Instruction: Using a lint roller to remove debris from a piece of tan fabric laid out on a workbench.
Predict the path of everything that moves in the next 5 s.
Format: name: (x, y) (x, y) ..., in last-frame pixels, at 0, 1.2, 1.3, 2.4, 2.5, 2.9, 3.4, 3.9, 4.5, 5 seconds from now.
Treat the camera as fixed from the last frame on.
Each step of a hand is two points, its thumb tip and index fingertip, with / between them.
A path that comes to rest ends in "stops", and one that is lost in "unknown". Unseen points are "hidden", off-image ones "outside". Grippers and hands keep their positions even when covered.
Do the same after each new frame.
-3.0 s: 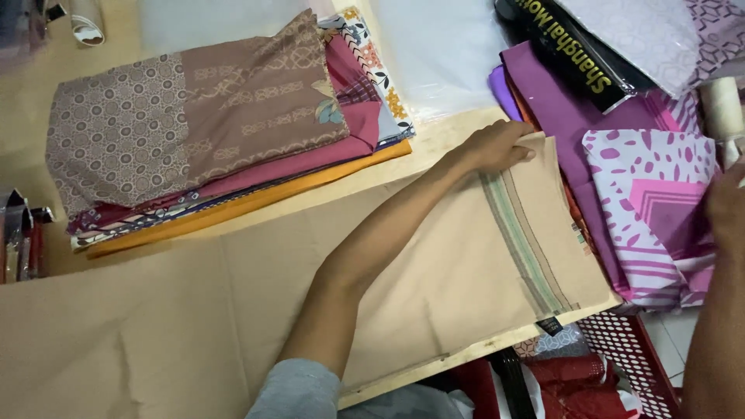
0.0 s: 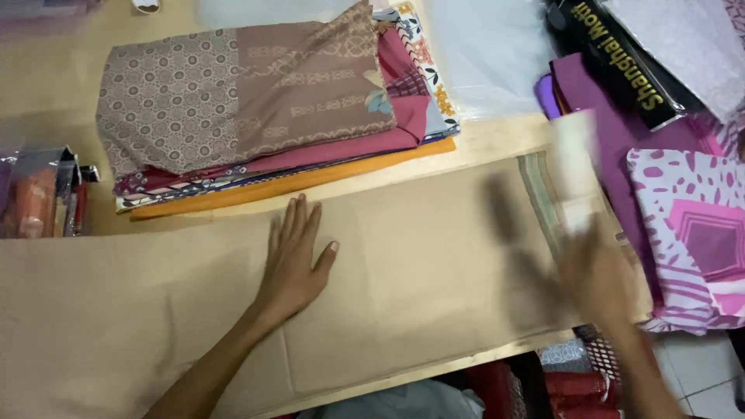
white lint roller: (574, 169) (368, 227) (400, 213) (432, 191) (493, 176) (522, 177) (404, 216) (563, 175) (408, 210) (576, 178)
left hand: (333, 243)/(318, 202) (312, 246)/(299, 207) (317, 247)/(305, 211) (302, 243)/(284, 205) (302, 243)/(283, 205) (303, 244)/(283, 205) (331, 267)/(321, 219) (336, 269)/(319, 217) (332, 266)/(317, 217) (334, 265)/(310, 214)
right hand: (576, 245)/(592, 210) (384, 279)/(391, 263) (416, 271)/(419, 266) (440, 238)/(451, 239) (497, 219)/(506, 234) (515, 223)/(523, 239) (421, 266)/(428, 259) (548, 218)/(558, 234) (422, 268)/(432, 258) (565, 216)/(572, 236)

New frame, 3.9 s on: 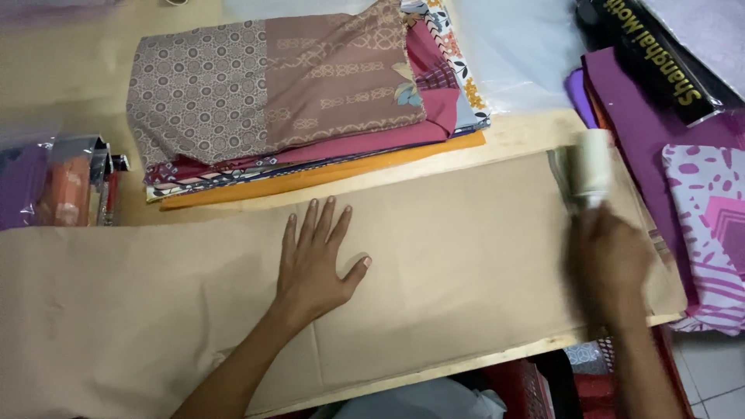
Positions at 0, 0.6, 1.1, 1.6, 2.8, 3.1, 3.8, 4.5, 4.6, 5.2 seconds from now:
white lint roller: (595, 169) (437, 202) (609, 172) (355, 237) (345, 245) (391, 213) (526, 169) (507, 164) (578, 157) (409, 205)
left hand: (366, 260)/(350, 207) (363, 257)/(348, 208) (364, 256)/(340, 205) (347, 244)/(320, 196) (335, 236)/(326, 202) (352, 246)/(335, 200) (346, 241)/(324, 202) (356, 247)/(336, 205) (353, 246)/(335, 203) (345, 241)/(323, 199)
right hand: (579, 212)/(588, 229) (451, 260)/(461, 250) (598, 210)/(604, 230) (380, 289)/(386, 258) (365, 293)/(370, 271) (410, 267)/(412, 246) (524, 216)/(526, 239) (508, 211)/(520, 207) (577, 197)/(584, 205) (434, 262)/(439, 248)

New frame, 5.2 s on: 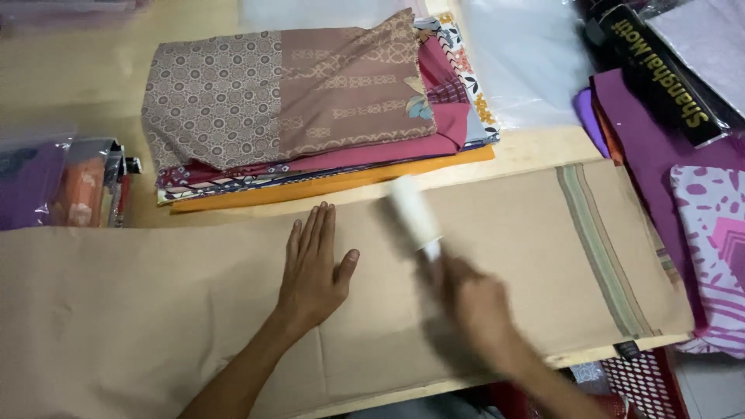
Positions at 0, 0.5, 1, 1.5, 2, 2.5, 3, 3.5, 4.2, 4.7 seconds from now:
white lint roller: (417, 216) (477, 195) (594, 180) (363, 257) (598, 181) (418, 219) (463, 204) (623, 185) (393, 225) (602, 183)
left hand: (354, 251)/(333, 208) (365, 258)/(352, 218) (356, 252)/(342, 212) (347, 247)/(329, 206) (360, 257)/(347, 214) (352, 249)/(336, 209) (357, 253)/(343, 215) (359, 255)/(344, 214) (355, 250)/(335, 208) (360, 255)/(347, 215)
right hand: (441, 275)/(446, 261) (481, 238)/(495, 251) (586, 223)/(590, 238) (393, 306)/(393, 282) (597, 221)/(598, 238) (443, 278)/(448, 264) (471, 253)/(481, 237) (610, 226)/(617, 233) (410, 281)/(417, 255) (596, 223)/(600, 234)

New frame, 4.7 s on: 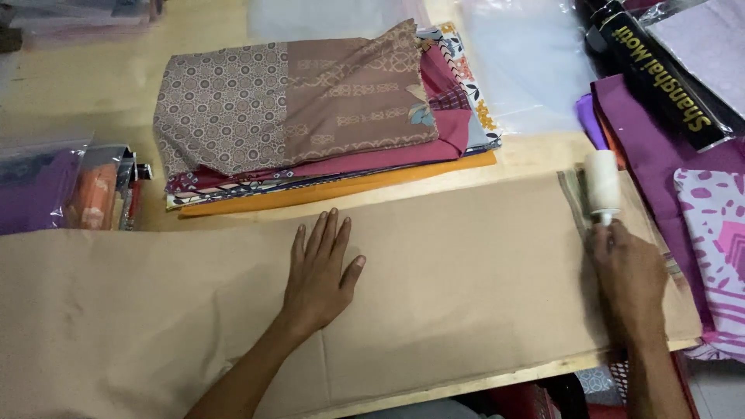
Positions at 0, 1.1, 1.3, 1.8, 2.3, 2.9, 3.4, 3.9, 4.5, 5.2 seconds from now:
white lint roller: (603, 186) (587, 180) (610, 179) (372, 252) (595, 186) (366, 257) (544, 182) (546, 180) (465, 201) (494, 192)
left hand: (362, 258)/(349, 218) (359, 256)/(344, 217) (360, 255)/(344, 216) (350, 249)/(331, 213) (358, 256)/(339, 216) (350, 248)/(332, 214) (359, 254)/(341, 218) (357, 256)/(341, 216) (365, 260)/(350, 218) (359, 255)/(343, 215)
right hand: (598, 226)/(603, 237) (585, 221)/(593, 230) (601, 217)/(605, 230) (400, 299)/(403, 277) (595, 230)/(600, 227) (399, 308)/(398, 274) (545, 225)/(552, 225) (543, 241)/(553, 234) (475, 250)/(486, 237) (499, 237)/(505, 255)

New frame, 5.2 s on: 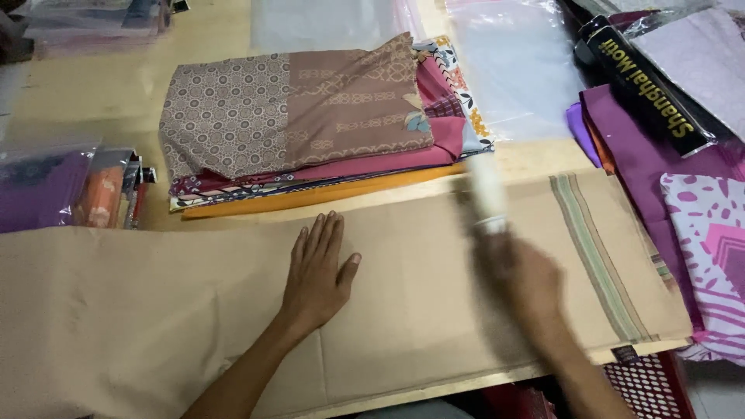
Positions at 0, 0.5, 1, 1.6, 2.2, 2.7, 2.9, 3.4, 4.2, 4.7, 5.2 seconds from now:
white lint roller: (487, 196) (444, 207) (614, 187) (363, 255) (623, 187) (382, 254) (374, 261) (592, 186) (365, 271) (558, 197) (515, 202)
left hand: (356, 255)/(340, 217) (360, 259)/(345, 220) (360, 259)/(345, 219) (344, 252)/(327, 211) (364, 266)/(355, 223) (358, 260)/(336, 209) (362, 264)/(343, 213) (368, 269)/(361, 225) (342, 249)/(337, 216) (361, 260)/(350, 220) (360, 258)/(349, 220)
right hand: (491, 239)/(498, 257) (457, 253)/(465, 246) (606, 224)/(609, 232) (395, 310)/(391, 275) (622, 224)/(624, 227) (416, 305)/(419, 282) (402, 308)/(403, 282) (593, 227)/(599, 231) (384, 321)/(392, 301) (557, 239)/(566, 248) (515, 246)/(525, 264)

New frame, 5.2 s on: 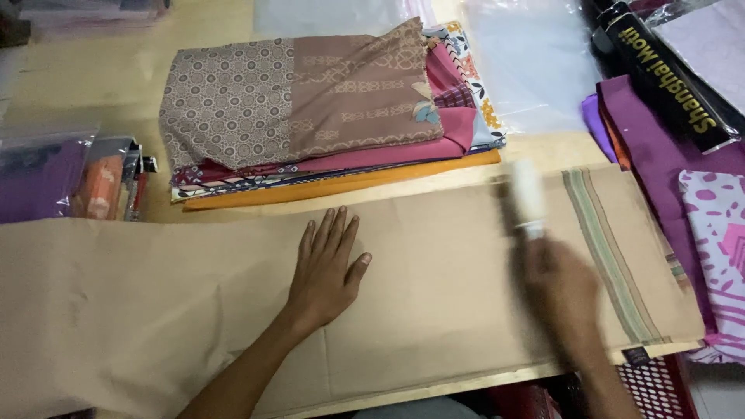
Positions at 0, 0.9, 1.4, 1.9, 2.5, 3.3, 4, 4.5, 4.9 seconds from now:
white lint roller: (527, 199) (610, 187) (414, 231) (495, 195) (516, 192) (593, 192) (377, 263) (589, 186) (522, 198)
left hand: (366, 255)/(355, 216) (368, 256)/(356, 215) (362, 252)/(344, 209) (371, 263)/(359, 216) (368, 257)/(356, 214) (366, 255)/(353, 214) (354, 247)/(343, 211) (363, 251)/(347, 211) (361, 249)/(347, 211)
right hand: (526, 245)/(536, 263) (607, 227)/(611, 235) (437, 287)/(444, 275) (502, 240)/(511, 237) (520, 245)/(529, 237) (592, 235)/(599, 231) (405, 310)/(408, 283) (587, 228)/(593, 229) (527, 249)/(532, 244)

